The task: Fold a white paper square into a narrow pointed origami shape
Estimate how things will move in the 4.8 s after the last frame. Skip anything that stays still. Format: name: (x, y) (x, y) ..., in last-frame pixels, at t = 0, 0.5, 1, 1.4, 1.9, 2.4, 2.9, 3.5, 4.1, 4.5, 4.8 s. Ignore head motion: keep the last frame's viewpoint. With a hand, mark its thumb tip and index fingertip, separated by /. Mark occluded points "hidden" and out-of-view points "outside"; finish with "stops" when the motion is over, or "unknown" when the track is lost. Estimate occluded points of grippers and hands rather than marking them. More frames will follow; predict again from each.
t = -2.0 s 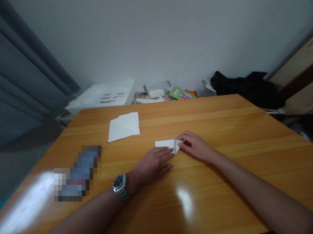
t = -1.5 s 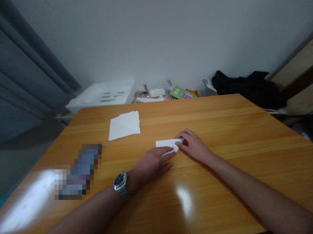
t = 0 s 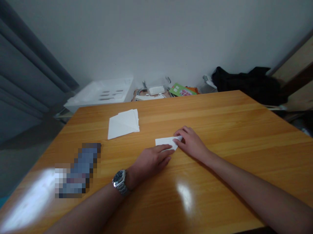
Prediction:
right hand: (175, 140)/(175, 138) (175, 139)/(175, 137) (175, 139)/(175, 138) (175, 139)/(175, 137) (175, 140)/(175, 138) (175, 139)/(174, 137) (178, 148)/(172, 145) (181, 152)/(172, 150) (183, 148)/(174, 145) (184, 143)/(176, 140) (186, 138)/(179, 134)

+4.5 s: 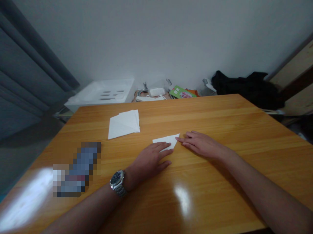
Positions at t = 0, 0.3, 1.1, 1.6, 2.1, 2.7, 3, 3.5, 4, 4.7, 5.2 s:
right hand: (184, 144)/(176, 141) (186, 140)/(179, 136) (181, 151)/(172, 141) (180, 157)/(171, 145) (179, 154)/(170, 144) (183, 141)/(178, 132) (183, 142)/(178, 132) (180, 154)/(171, 144) (180, 157)/(171, 146) (180, 156)/(171, 146) (183, 143)/(179, 132)

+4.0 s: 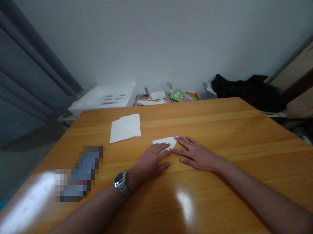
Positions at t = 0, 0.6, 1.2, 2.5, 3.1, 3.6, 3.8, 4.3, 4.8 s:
left hand: (169, 164)/(172, 153) (169, 164)/(172, 154) (169, 164)/(171, 155) (167, 159)/(170, 150) (168, 160)/(171, 151) (168, 160)/(171, 149) (169, 160)/(171, 148) (168, 160)/(171, 147) (168, 160)/(173, 150)
right hand: (181, 161)/(172, 150) (181, 160)/(172, 151) (184, 147)/(180, 136) (185, 148)/(180, 138) (185, 148)/(180, 138) (185, 151)/(179, 144) (184, 152)/(177, 148) (184, 158)/(176, 153) (184, 156)/(176, 151)

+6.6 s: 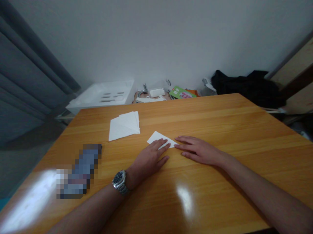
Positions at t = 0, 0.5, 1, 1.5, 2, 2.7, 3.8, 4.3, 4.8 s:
folded white paper: (161, 139) (161, 140) (161, 140) (161, 139) (166, 136) (167, 137) (166, 143) (166, 138) (171, 140)
left hand: (168, 157)/(171, 145) (168, 158)/(170, 145) (168, 157)/(173, 147) (167, 158)/(173, 147) (167, 157)/(170, 145) (167, 157)/(171, 147) (165, 152)/(166, 153) (160, 145)/(160, 145) (162, 146)/(165, 142)
right hand: (184, 154)/(175, 147) (184, 156)/(174, 147) (185, 152)/(175, 146) (186, 153)/(177, 145) (182, 156)/(176, 151) (179, 155)/(176, 150) (182, 151)/(178, 152) (178, 148)/(175, 136) (182, 141)/(180, 142)

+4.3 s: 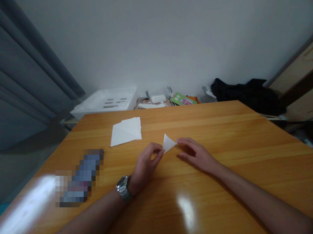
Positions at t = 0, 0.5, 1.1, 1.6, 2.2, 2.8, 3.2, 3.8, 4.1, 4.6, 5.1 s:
folded white paper: (168, 144) (173, 147) (174, 151) stops
left hand: (162, 151)/(162, 151) (164, 152)/(167, 148) (168, 163)/(171, 155) (168, 162)/(172, 155) (168, 162)/(172, 155) (174, 171)/(178, 160) stops
right hand: (181, 155)/(177, 142) (184, 147)/(182, 148) (184, 148)/(179, 143) (188, 162)/(181, 154) (186, 156)/(185, 158) (185, 152)/(183, 154) (185, 152)/(183, 152) (186, 150)/(183, 151) (183, 148)/(180, 149) (180, 147)/(180, 147) (179, 146)/(180, 147)

